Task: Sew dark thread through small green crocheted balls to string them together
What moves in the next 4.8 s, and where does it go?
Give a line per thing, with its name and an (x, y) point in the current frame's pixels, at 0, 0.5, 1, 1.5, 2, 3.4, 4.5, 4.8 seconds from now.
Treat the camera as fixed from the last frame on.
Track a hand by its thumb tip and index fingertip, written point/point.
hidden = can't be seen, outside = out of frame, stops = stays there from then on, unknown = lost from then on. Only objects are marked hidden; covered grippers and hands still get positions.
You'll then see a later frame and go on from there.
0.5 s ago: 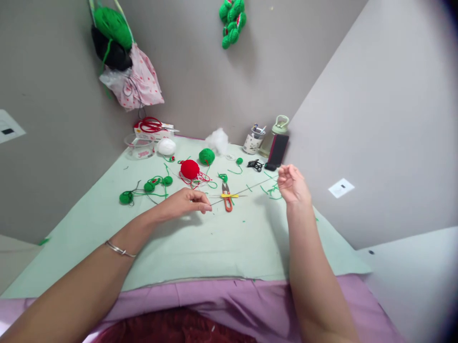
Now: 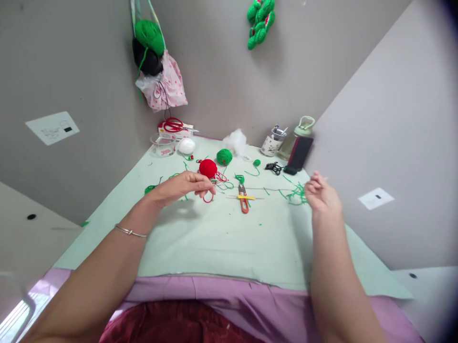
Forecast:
long dark thread: (261, 189) (231, 191) (259, 179) (230, 203) (256, 196) (263, 199) (229, 190) (232, 192)
left hand: (214, 185)/(214, 196) (220, 193)/(221, 200) (201, 190)/(202, 196) (223, 198)/(223, 204) (226, 206)/(227, 212) (226, 189)/(228, 193) (222, 187)/(211, 186) (215, 181)/(204, 177)
right hand: (311, 170)/(315, 175) (251, 186)/(248, 198) (316, 165)/(313, 176) (243, 184)/(235, 191) (264, 184)/(262, 192) (224, 202)/(222, 209) (234, 194)/(235, 205) (259, 175)/(248, 179)

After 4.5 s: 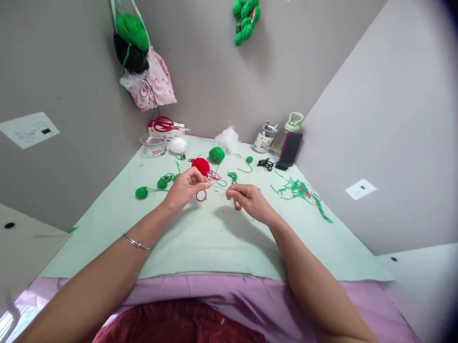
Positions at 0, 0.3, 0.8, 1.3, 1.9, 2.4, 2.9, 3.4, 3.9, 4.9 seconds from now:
small green crocheted ball: (250, 159) (250, 159) (250, 159) (250, 159) (250, 159) (250, 159) (250, 159) (242, 161) (217, 189) (209, 180)
long dark thread: (221, 188) (224, 190) (222, 189) (219, 186) (217, 186) (216, 194) (185, 245) (186, 245) (185, 243) (181, 245)
sewing needle: hidden hidden hidden hidden (331, 183) (319, 161) hidden hidden hidden (215, 194)
left hand: (214, 185)/(203, 184) (207, 180)/(196, 176) (153, 148)/(139, 151) (117, 149)/(109, 150) (98, 145)/(92, 143) (95, 177)/(93, 163) (220, 227)/(230, 217) (212, 186)/(215, 181) (219, 196)/(219, 186) (208, 178)/(204, 179)
right hand: (226, 192)/(228, 202) (250, 172)/(240, 176) (319, 166)/(310, 168) (337, 176)/(332, 177) (342, 178)/(336, 178) (306, 161)/(300, 161) (250, 152)/(250, 149) (240, 156)/(240, 160) (220, 181)/(215, 189) (217, 194)/(219, 201)

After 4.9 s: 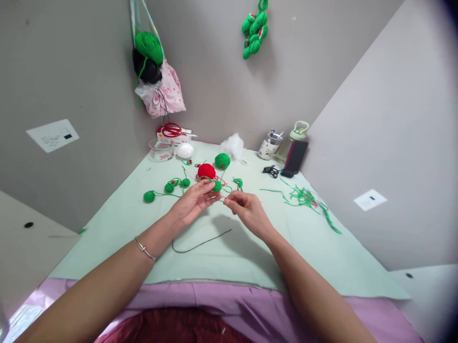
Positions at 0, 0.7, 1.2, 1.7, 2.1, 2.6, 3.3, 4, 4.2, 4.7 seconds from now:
small green crocheted ball: (217, 186) (220, 193) (223, 190) (224, 191) (226, 194) (221, 212) (221, 210) (216, 200) (208, 190) (213, 195)
long dark thread: (188, 251) (187, 251) (185, 251) (186, 250) (187, 250) (188, 250) (189, 250) (176, 234) (180, 225) (177, 228)
sewing needle: (223, 200) (219, 201) (221, 200) (228, 198) (232, 197) (237, 195) (223, 206) hidden hidden hidden
left hand: (215, 184)/(212, 185) (212, 177)/(214, 177) (223, 192)/(222, 185) (225, 195)/(223, 187) (228, 199)/(226, 191) (223, 219)/(226, 212) (224, 216)/(226, 211) (218, 195)/(222, 197) (212, 184)/(217, 189) (215, 185)/(222, 193)
right hand: (224, 200)/(226, 208) (221, 200)/(226, 207) (224, 198)/(227, 204) (226, 199)/(227, 202) (227, 198)/(228, 199) (237, 190)/(236, 190) (224, 208)/(223, 210) (294, 167)/(298, 182) (315, 165)/(325, 184) (225, 197)/(220, 209)

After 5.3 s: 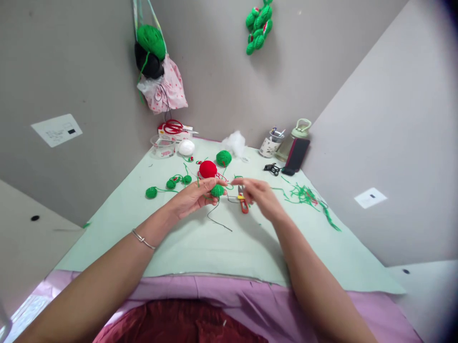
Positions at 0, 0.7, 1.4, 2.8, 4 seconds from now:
small green crocheted ball: (218, 191) (206, 208) (211, 215) (232, 201) (234, 214)
long dark thread: (210, 214) (248, 183) (267, 197) (270, 199) (254, 189)
left hand: (218, 179)/(226, 187) (224, 188)/(226, 193) (211, 173)/(215, 176) (234, 209)/(236, 193) (232, 221)/(234, 214)
right hand: (247, 181)/(238, 185) (277, 177)/(272, 182) (217, 204)/(213, 216) (236, 189)/(239, 196) (266, 172)/(269, 178)

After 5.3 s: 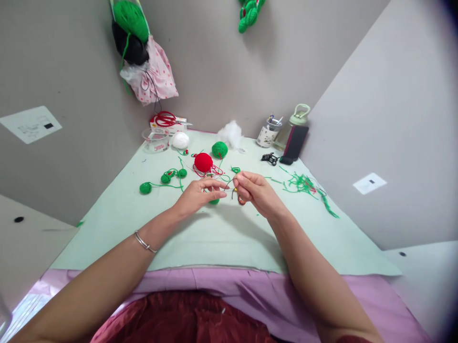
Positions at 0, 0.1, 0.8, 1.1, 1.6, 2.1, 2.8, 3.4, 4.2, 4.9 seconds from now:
long dark thread: (233, 194) (232, 194) (237, 206) (236, 207) (237, 204) (242, 202) (261, 189) (234, 205) (233, 193) (214, 219)
sewing needle: (232, 189) (231, 190) (221, 189) (221, 190) (228, 189) hidden hidden (220, 186) (225, 187) (229, 188)
left hand: (227, 192)/(227, 189) (226, 190)/(225, 191) (221, 190)/(223, 193) (222, 191)/(213, 191) (213, 177)/(202, 174) (219, 185)/(221, 185) (220, 187)/(224, 189) (221, 187)/(211, 188) (212, 223)/(217, 223) (218, 195)/(217, 190)
right hand: (237, 174)/(235, 187) (236, 174)/(235, 187) (223, 185)/(225, 197) (222, 186)/(223, 198) (228, 183)/(229, 194) (242, 171)/(241, 182) (219, 192)/(218, 200) (225, 185)/(225, 196) (274, 154)/(263, 159) (234, 178)/(232, 184)

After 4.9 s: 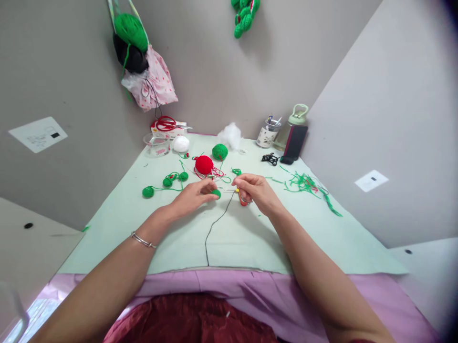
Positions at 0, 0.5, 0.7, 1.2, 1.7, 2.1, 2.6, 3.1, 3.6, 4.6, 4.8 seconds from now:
small green crocheted ball: (215, 193) (216, 182) (214, 182) (214, 184) (214, 183) (215, 183) (215, 185) (218, 190) (220, 181) stops
sewing needle: (230, 190) (222, 195) (222, 195) (219, 194) (220, 191) (221, 190) (223, 192) (225, 195) (224, 191) stops
left hand: (220, 196)/(218, 192) (215, 182)/(220, 176) (217, 183)/(220, 176) (220, 192)/(219, 180) (219, 188)/(221, 177) (217, 186)/(221, 177) (218, 188)/(222, 178) (223, 196)/(224, 184) (219, 181)/(216, 183) (223, 186)/(222, 179) (221, 185)/(220, 177)
right hand: (234, 179)/(233, 186) (224, 195)/(223, 200) (224, 196)/(223, 201) (221, 194)/(221, 199) (223, 196)/(218, 197) (220, 194)/(216, 194) (225, 199)/(219, 198) (224, 196)/(226, 197) (221, 188)/(223, 191) stops

